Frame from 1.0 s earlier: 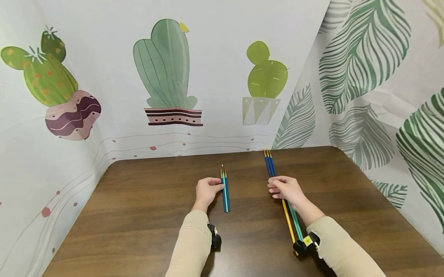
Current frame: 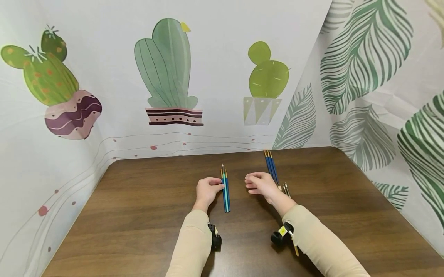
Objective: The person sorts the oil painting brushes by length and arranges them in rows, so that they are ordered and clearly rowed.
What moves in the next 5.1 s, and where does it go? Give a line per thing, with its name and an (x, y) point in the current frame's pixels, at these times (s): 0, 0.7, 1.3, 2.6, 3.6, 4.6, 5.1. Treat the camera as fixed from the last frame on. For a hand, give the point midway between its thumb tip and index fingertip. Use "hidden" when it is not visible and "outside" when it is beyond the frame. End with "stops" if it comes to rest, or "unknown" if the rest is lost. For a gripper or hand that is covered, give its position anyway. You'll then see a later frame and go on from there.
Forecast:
short blue paintbrush: (228, 191) (228, 191) (227, 191) (227, 190) (231, 186) (244, 181) (253, 180)
right hand: (248, 178) (237, 177) (232, 177) (225, 178) (231, 173) (245, 169) (254, 167)

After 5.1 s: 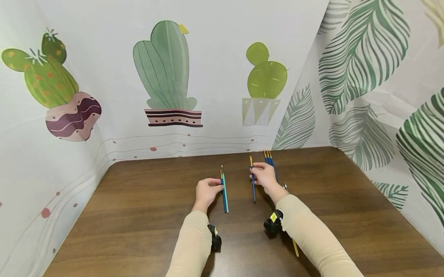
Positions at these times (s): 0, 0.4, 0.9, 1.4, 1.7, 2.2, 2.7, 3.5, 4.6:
short blue paintbrush: (253, 180) (259, 177) (268, 174) (275, 172) (279, 171) (280, 167) (279, 166) (278, 167) (275, 167)
right hand: (253, 167) (260, 164) (268, 162) (277, 160) (280, 160) (282, 158) (281, 158) (278, 160) (278, 160)

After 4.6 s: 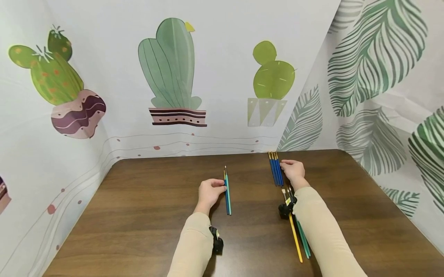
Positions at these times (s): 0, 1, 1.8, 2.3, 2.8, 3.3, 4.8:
right hand: (283, 162) (280, 163) (259, 170) (248, 174) (237, 175) (233, 175) (228, 177)

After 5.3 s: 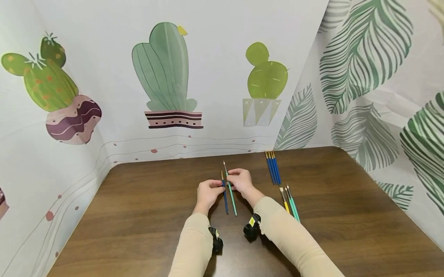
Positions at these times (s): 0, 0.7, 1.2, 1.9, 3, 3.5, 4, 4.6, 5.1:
long teal paintbrush: (230, 189) (238, 188) (244, 189) (255, 188) (283, 192) (295, 198) (300, 204) (302, 210) (304, 217)
right hand: (228, 176) (237, 175) (243, 174) (255, 174) (281, 177) (294, 180) (299, 188) (300, 195) (301, 201)

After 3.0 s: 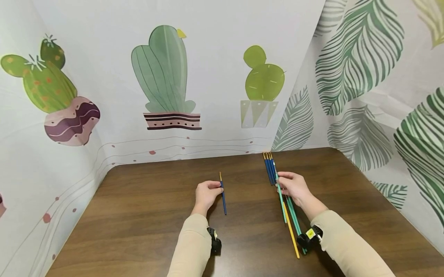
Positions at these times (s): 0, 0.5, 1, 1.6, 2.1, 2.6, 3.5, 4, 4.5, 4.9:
long teal paintbrush: (280, 192) (293, 198) (298, 204) (300, 210) (301, 217) (298, 219) stops
right hand: (278, 178) (292, 180) (296, 189) (298, 195) (298, 201) (297, 203) (295, 205) stops

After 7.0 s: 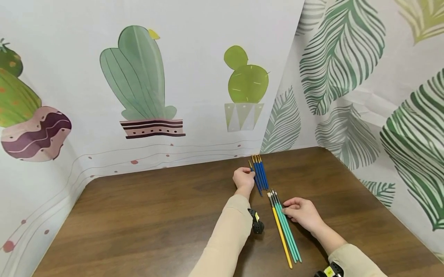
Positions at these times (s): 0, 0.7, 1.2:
left hand: (254, 172) (239, 180) (214, 187)

